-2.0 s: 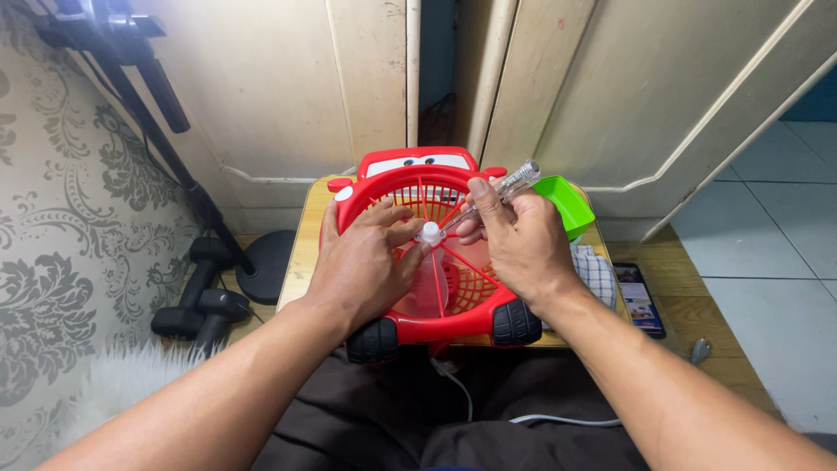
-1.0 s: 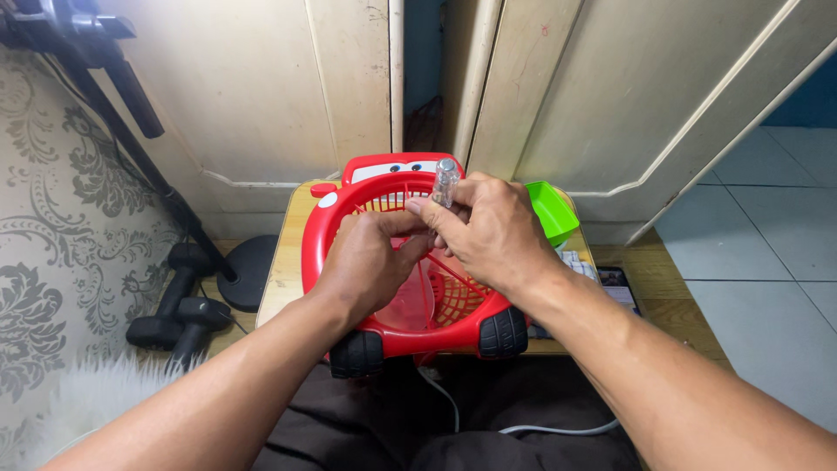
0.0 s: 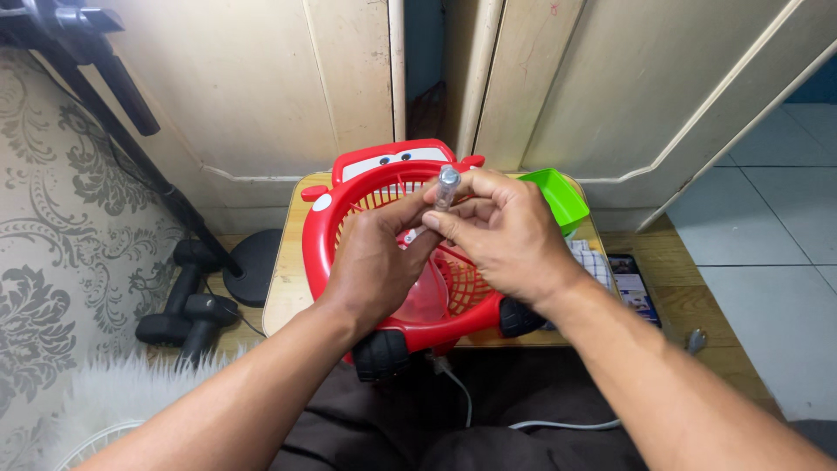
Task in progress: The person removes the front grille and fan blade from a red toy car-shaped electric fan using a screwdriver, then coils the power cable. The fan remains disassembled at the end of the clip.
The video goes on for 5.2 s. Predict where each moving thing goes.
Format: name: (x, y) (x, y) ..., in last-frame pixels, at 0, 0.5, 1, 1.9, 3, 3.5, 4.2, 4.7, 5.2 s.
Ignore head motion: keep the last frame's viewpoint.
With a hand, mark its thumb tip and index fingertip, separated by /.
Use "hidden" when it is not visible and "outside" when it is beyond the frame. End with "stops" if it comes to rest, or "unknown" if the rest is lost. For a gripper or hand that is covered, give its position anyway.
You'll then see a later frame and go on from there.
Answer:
clear-handled screwdriver: (443, 195) (439, 186) (436, 173) (437, 169) (459, 175) (452, 174) (491, 170) (478, 198) (479, 199)
left hand: (440, 225)/(437, 177) (441, 217)/(439, 204) (444, 224)/(445, 203) (443, 219)/(442, 211) (446, 223)/(440, 210) (432, 223)/(442, 208) (426, 242)/(439, 210) (433, 238)/(424, 221) (432, 237)/(431, 212)
right hand: (429, 219)/(428, 201) (421, 206)/(439, 183) (430, 192)/(424, 174) (440, 191)/(435, 158) (431, 192)/(446, 171) (430, 195)/(444, 185) (479, 187)/(482, 174) (468, 218)/(468, 211) (467, 218)/(467, 211)

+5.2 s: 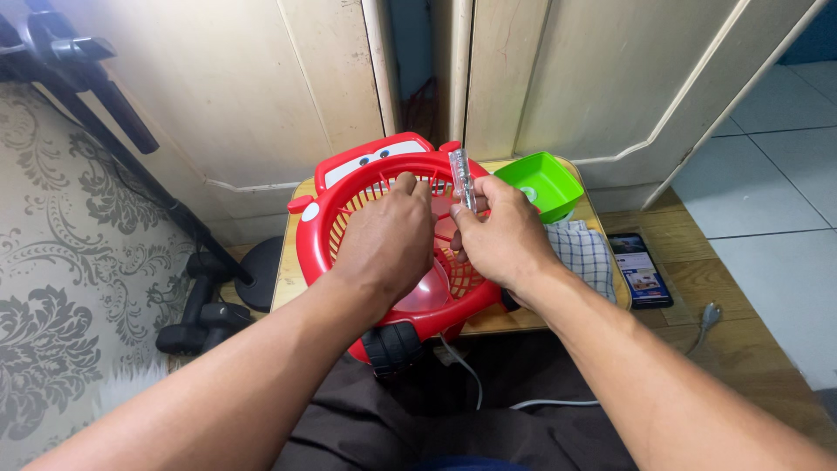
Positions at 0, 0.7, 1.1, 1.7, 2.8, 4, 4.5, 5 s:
clear-handled screwdriver: (464, 187) (463, 189) (466, 190) (472, 195) (507, 167) (456, 166) (427, 170) (404, 175)
left hand: (421, 230)/(418, 204) (426, 226)/(418, 209) (422, 225)/(418, 205) (424, 227)/(420, 206) (454, 212)/(445, 180) (400, 257)/(385, 222) (405, 258)/(390, 223) (403, 228)/(405, 214)
right hand: (453, 207)/(454, 201) (452, 212)/(451, 206) (454, 210)/(453, 206) (455, 207)/(453, 205) (488, 184)/(483, 194) (421, 179)/(426, 178) (395, 190)/(410, 193) (381, 205)/(393, 194)

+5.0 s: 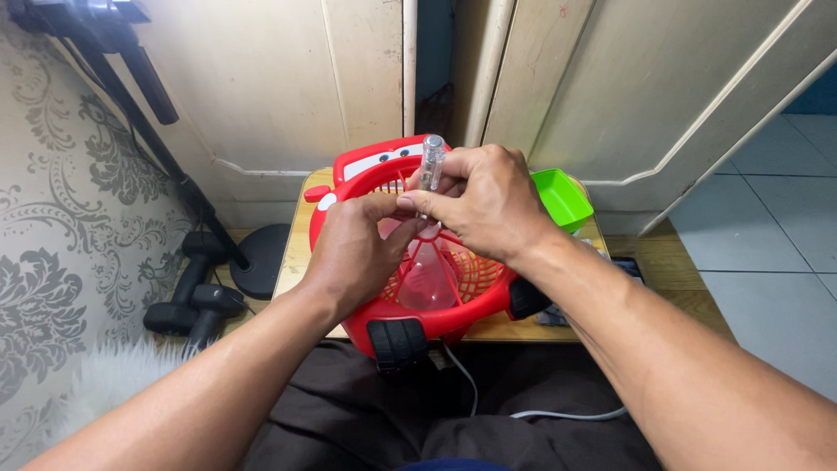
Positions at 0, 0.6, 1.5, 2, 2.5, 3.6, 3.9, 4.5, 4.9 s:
clear-handled screwdriver: (430, 173) (427, 171) (416, 162) (414, 167) (415, 166) (420, 157) (410, 159) (421, 157) (419, 155)
left hand: (422, 224)/(425, 212) (424, 217)/(421, 204) (423, 212)/(414, 205) (421, 221)/(422, 198) (418, 207)/(415, 201) (421, 214)/(424, 195) (411, 207)/(406, 205) (418, 229)/(415, 221) (419, 225)/(419, 212)
right hand: (406, 199)/(418, 190) (411, 196)/(421, 171) (404, 189)/(410, 175) (409, 190)/(413, 156) (400, 189)/(416, 174) (410, 184)/(415, 168) (397, 202)/(403, 172) (412, 187)/(409, 171) (413, 185)/(413, 172)

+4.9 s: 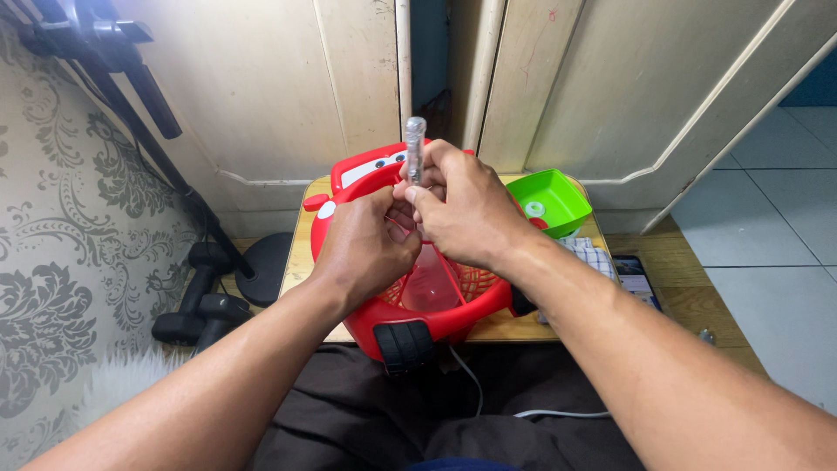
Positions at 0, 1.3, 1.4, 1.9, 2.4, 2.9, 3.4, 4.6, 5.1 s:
clear-handled screwdriver: (415, 160) (477, 162) (477, 169) (456, 191) (449, 183) (465, 174) (460, 174) (458, 174) (468, 177)
small white plastic cap: hidden (428, 227) (428, 227) (429, 227) (430, 204) (435, 193) (434, 193) (442, 203) (445, 207)
left hand: (417, 229)/(417, 215) (415, 233)/(408, 225) (415, 233)/(406, 226) (412, 231)/(408, 227) (419, 213)/(413, 213) (428, 201)/(414, 213) (426, 192)/(417, 221) (428, 211)/(417, 213) (414, 210)/(406, 218)
right hand: (409, 189)/(410, 176) (460, 183)/(459, 183) (460, 191)/(462, 191) (440, 212)/(442, 215) (437, 204)/(435, 201) (445, 195)/(440, 199) (446, 187)/(437, 196) (442, 204)/(434, 208) (445, 214)/(446, 202)

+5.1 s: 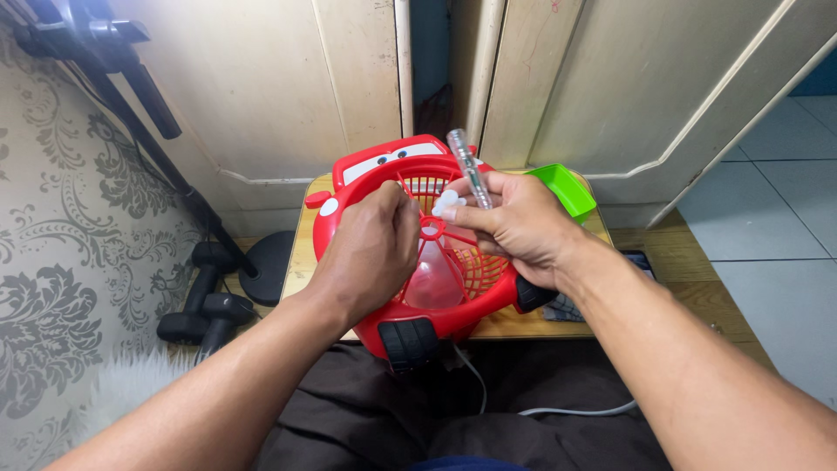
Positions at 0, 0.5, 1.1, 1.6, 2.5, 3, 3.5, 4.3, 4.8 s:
red car-shaped fan: (426, 245) (426, 245) (426, 245) (426, 245) (425, 244) (412, 236) (410, 235) (407, 236) (423, 240)
clear-handled screwdriver: (471, 173) (588, 156) (477, 175) (477, 175) (539, 170) (530, 179) (520, 205) (529, 205) (523, 183)
small white plastic cap: (447, 204) (559, 169) hidden hidden hidden hidden hidden hidden hidden
left hand: (416, 208)/(408, 216) (427, 244)/(425, 238) (445, 221)/(434, 210) (456, 239)/(439, 205) (393, 268)/(419, 215) (379, 253)/(406, 213) (364, 207)/(323, 174) (322, 216)/(295, 200) (366, 240)/(308, 222)
right hand: (447, 211)/(448, 198) (553, 172)/(563, 167) (456, 207)/(455, 213) (467, 207)/(468, 214) (525, 185)/(538, 210) (516, 191)/(520, 208) (505, 211)/(508, 230) (498, 200)/(505, 229) (503, 183)/(524, 203)

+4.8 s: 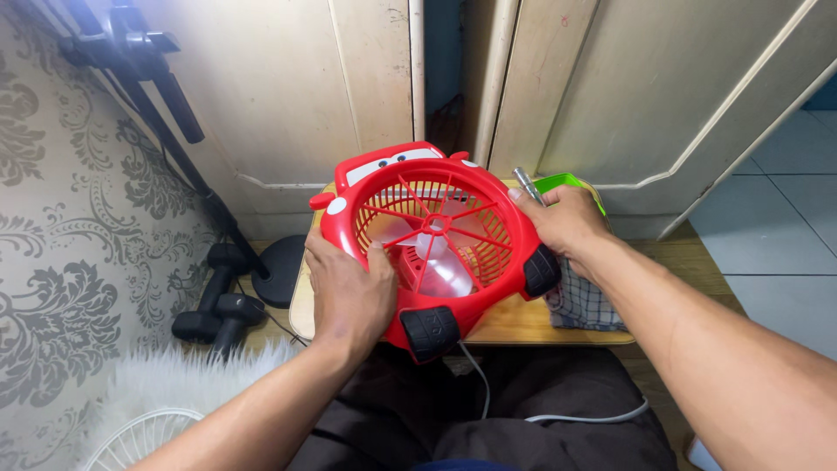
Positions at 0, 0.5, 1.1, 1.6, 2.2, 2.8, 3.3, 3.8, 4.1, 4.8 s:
red car-shaped fan: (432, 246) (418, 242) (419, 244) (408, 221) (386, 182) (391, 231) (421, 254) (426, 253) stops
clear-handled screwdriver: (531, 191) (532, 228) (537, 228) (539, 227) (507, 217) (503, 232) (531, 224) (513, 220) (547, 259) (602, 177)
grey power cable: (485, 386) (485, 386) (485, 386) (485, 386) (485, 386) (485, 386) (485, 386) (547, 293) (561, 293) (545, 163)
left hand: (376, 245)/(321, 226) (353, 217)/(315, 189) (432, 364)/(465, 256) (418, 272)/(427, 222) (322, 155)/(344, 156) (318, 229)/(336, 238) (346, 300)/(334, 315) (437, 289)/(401, 192) (464, 283)/(454, 212) (397, 204)/(402, 153)
right hand: (512, 191)/(532, 212) (508, 229)/(517, 258) (513, 235)/(513, 255) (529, 207)/(514, 233) (495, 204)/(480, 247) (466, 240)/(475, 245) (492, 235)/(506, 238) (476, 235)/(491, 234) (543, 264)/(540, 288) (579, 207)/(579, 227)

